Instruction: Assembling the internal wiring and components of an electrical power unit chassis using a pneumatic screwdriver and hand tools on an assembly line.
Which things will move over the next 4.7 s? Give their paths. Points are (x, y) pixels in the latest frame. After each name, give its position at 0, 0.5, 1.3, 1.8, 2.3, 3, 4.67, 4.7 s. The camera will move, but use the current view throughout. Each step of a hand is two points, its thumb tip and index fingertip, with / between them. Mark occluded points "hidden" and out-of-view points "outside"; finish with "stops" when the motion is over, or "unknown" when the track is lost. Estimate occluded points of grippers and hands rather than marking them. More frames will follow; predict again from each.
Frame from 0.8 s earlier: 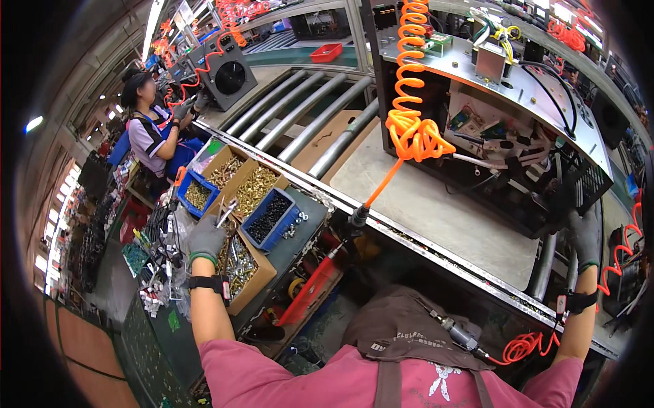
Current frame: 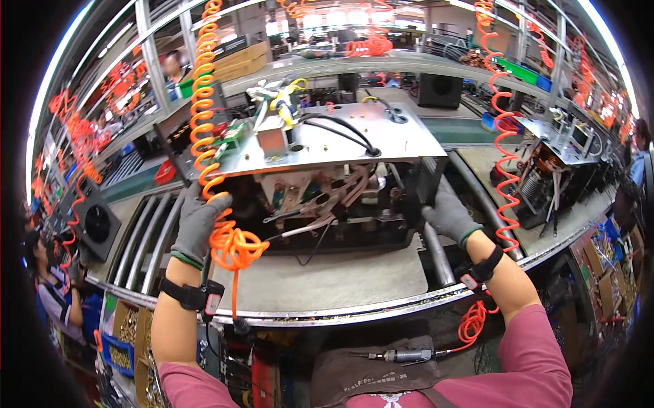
black chassis with silver top and yellow wires: (312, 178) (323, 175) (272, 173) (229, 171) stops
black chassis with silver top and blue wires: (552, 168) (552, 168) (552, 168) (552, 168) (552, 168) (562, 172) (498, 179) (495, 180)
beige pallet board: (322, 265) (329, 258) (292, 275) (223, 259) stops
worn beige pallet board: (531, 214) (531, 214) (531, 214) (531, 214) (531, 214) (535, 192) (505, 235) (502, 235)
orange coiled air hose: (209, 173) (153, 193) (376, 183) (390, 160) (472, 125) stops
pneumatic screwdriver with red coiled hose: (407, 356) (407, 356) (407, 356) (465, 318) (437, 332) (577, 297) (513, 100) (507, 103)
left hand: (226, 199)/(217, 180) (172, 243)/(166, 206) (386, 195)/(372, 169) (385, 189)/(375, 166) (532, 228)/(531, 208) (533, 221)/(536, 209) (453, 230)/(450, 222) (452, 231)/(449, 221)
right hand: (426, 206)/(432, 188) (418, 211)/(424, 187) (363, 227)/(370, 183) (463, 313)/(450, 313) (476, 330)/(472, 318) (593, 289)/(604, 278) (534, 113)/(533, 102) (531, 115)/(530, 104)

